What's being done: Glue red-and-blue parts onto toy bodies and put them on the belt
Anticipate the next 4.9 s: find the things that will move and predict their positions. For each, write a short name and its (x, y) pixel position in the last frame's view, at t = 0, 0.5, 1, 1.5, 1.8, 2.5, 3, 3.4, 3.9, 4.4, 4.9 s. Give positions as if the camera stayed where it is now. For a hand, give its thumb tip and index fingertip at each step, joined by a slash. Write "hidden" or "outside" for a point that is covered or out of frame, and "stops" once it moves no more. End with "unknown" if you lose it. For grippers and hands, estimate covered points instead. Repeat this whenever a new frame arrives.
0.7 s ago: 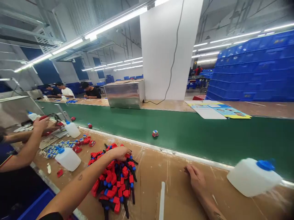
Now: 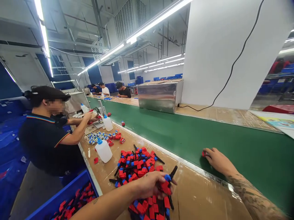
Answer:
red toy body with printed face: (204, 154) outside outside outside outside outside (248, 205) (240, 181) (263, 187) (289, 194) outside
red-and-blue part with black stick: (168, 182) outside outside outside outside (217, 217) (245, 168) (240, 169) (256, 174) (275, 180) outside
red toy body with printed face: (123, 124) (123, 124) (123, 124) (123, 124) (123, 124) (123, 124) (123, 124) (123, 124) (123, 124) (140, 131) (168, 143)
left hand: (171, 180)/(178, 188) outside unknown
right hand: (207, 155)/(203, 152) outside unknown

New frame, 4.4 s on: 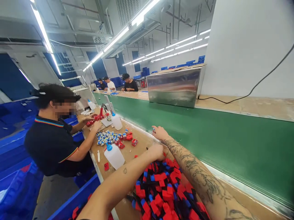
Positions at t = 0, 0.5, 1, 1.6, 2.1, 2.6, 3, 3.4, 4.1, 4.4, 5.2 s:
red toy body with printed face: (172, 139) (208, 154) hidden hidden hidden hidden hidden hidden hidden hidden hidden
right hand: (153, 132)/(153, 128) (199, 156)/(193, 146) unknown

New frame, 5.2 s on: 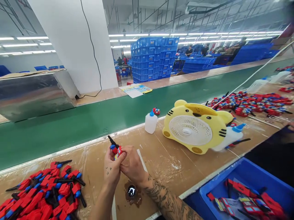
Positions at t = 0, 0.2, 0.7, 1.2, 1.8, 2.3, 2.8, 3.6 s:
red toy body with printed face: (120, 152) (112, 141) (117, 128) (103, 136) stops
red-and-blue part with black stick: (114, 149) (109, 135) (117, 122) (100, 135) stops
white glue bottle with blue nozzle: (151, 123) (151, 123) (149, 127) (160, 170) (163, 183) (161, 180) stops
left hand: (124, 151)/(118, 145) (121, 139)/(115, 131) (121, 123)/(118, 121) (119, 141)/(116, 135) (112, 147)/(114, 146) stops
right hand: (120, 162)/(121, 149) (141, 137)/(150, 126) (147, 127)/(152, 122) (158, 173)/(151, 163) (159, 198)/(156, 182) (156, 195)/(157, 179) (156, 194)/(155, 179) (157, 191)/(152, 176)

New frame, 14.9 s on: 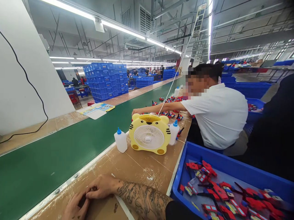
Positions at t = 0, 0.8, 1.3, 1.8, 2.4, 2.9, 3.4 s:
right hand: (86, 198)/(85, 194) (86, 197)/(87, 192) (88, 194)/(90, 190) unknown

